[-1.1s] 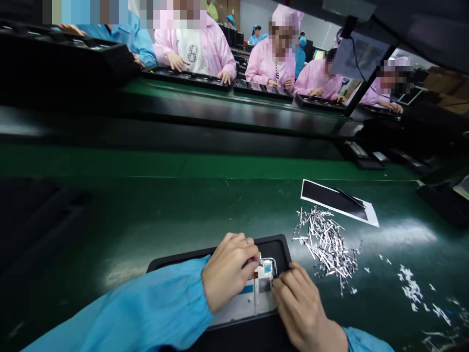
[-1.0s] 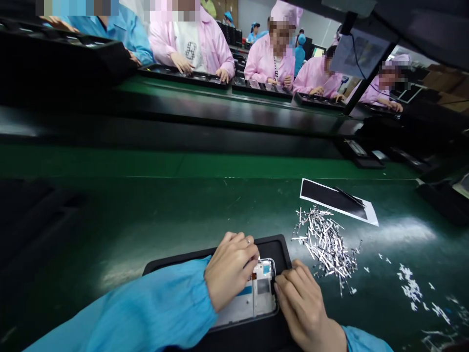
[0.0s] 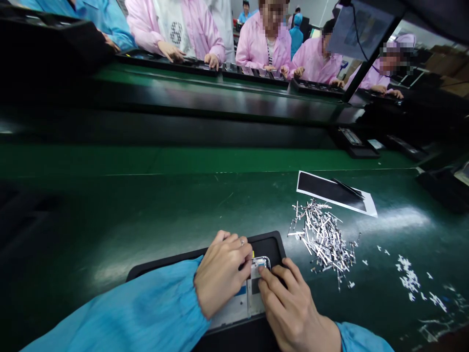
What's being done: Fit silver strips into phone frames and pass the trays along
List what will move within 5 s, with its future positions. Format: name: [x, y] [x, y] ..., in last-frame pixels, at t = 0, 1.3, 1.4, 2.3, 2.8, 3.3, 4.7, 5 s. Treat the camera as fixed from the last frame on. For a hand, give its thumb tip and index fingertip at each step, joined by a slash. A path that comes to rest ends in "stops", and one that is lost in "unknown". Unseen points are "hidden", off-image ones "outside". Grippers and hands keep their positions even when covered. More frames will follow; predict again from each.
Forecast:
thin silver strip: [254, 261] [251, 261] [250, 262] [251, 262] [249, 262] [248, 261] [258, 283] [248, 263]
left hand: [249, 255]/[248, 268] [249, 255]/[250, 267] [249, 255]/[250, 267] [240, 262]/[248, 266] [238, 261]/[246, 267] [235, 262]/[244, 271] [253, 278]/[261, 291] [245, 263]/[248, 276]
right hand: [273, 303]/[258, 287] [266, 305]/[250, 282] [267, 304]/[250, 282] [269, 301]/[249, 284] [268, 299]/[250, 282] [267, 298]/[250, 282] [267, 283]/[264, 297] [271, 283]/[261, 276]

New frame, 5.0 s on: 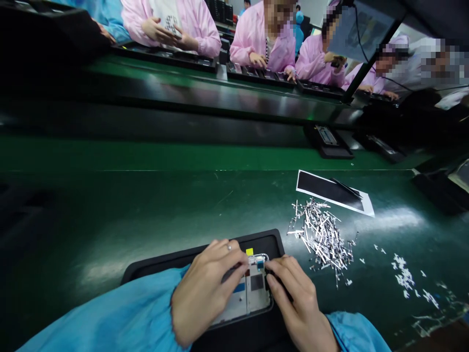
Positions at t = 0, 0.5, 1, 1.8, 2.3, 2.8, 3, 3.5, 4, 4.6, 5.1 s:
silver phone frame with blue tape: [223, 290] [223, 291] [223, 290] [222, 290] [221, 289] [221, 288] [220, 289] [218, 288] [220, 282] stops
left hand: [246, 260]/[248, 274] [245, 254]/[245, 269] [244, 252]/[244, 266] [243, 252]/[248, 268] [243, 252]/[248, 267] [243, 252]/[248, 267] [242, 252]/[249, 267] [241, 252]/[246, 265] [238, 252]/[249, 263] [235, 256]/[245, 262] [233, 252]/[242, 262]
right hand: [272, 281]/[261, 274] [267, 295]/[252, 284] [263, 299]/[249, 283] [265, 299]/[250, 283] [264, 298]/[250, 283] [264, 298]/[250, 278] [264, 299]/[249, 279] [267, 298]/[249, 279] [265, 291]/[249, 279] stops

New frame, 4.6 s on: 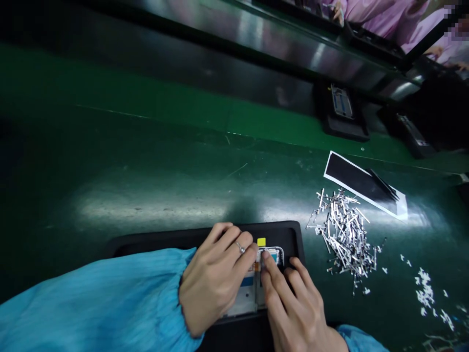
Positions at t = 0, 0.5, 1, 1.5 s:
left hand: [247, 251]/[257, 256] [246, 247]/[255, 257] [242, 238]/[242, 250] [241, 244]/[232, 237]

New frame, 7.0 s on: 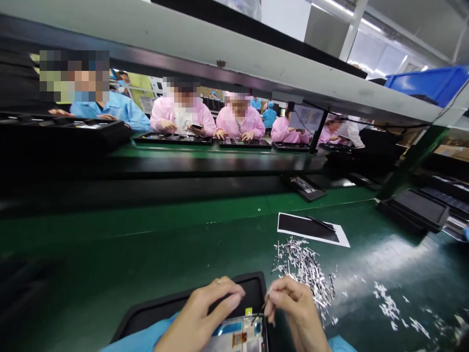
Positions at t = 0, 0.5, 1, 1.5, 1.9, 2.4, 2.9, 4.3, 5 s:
thin silver strip: [265, 302] [255, 312] [255, 323] [255, 336] [262, 351] [245, 297] [256, 298] stops
left hand: [241, 295]/[244, 306] [257, 300]/[251, 315] [244, 301]/[242, 322] [250, 329]/[251, 344] [263, 347]/outside [242, 292]/[241, 308] [252, 293]/[250, 310] [251, 294]/[257, 305] [249, 295]/[257, 305]
right hand: [270, 290]/[267, 297] [262, 323]/[258, 330] unknown

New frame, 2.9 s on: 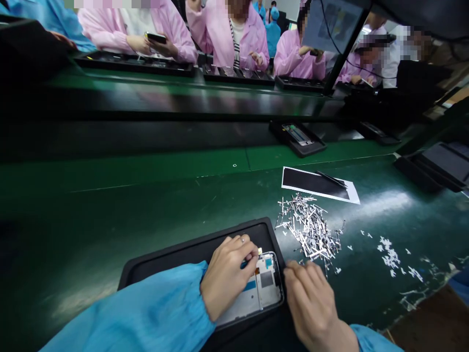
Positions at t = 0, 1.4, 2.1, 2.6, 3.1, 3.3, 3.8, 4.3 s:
right hand: [296, 284]/[282, 273] [274, 294]/[257, 275] [274, 291]/[259, 277] [276, 292]/[260, 281] [274, 293]/[260, 279] stops

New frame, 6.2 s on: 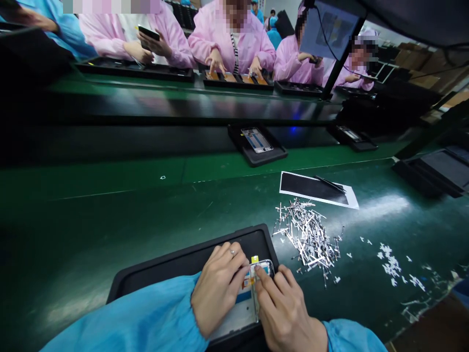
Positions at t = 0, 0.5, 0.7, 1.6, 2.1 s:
thin silver strip: [251, 265] [247, 266] [247, 266] [243, 267] [239, 268]
left hand: [246, 261]/[248, 275] [238, 265]/[246, 274] [235, 267]/[245, 275] [229, 265]/[223, 275] [228, 266]/[220, 279]
right hand: [267, 303]/[252, 285] [268, 300]/[251, 284] [268, 299]/[252, 284] [268, 301]/[252, 286] [249, 309]/[236, 291]

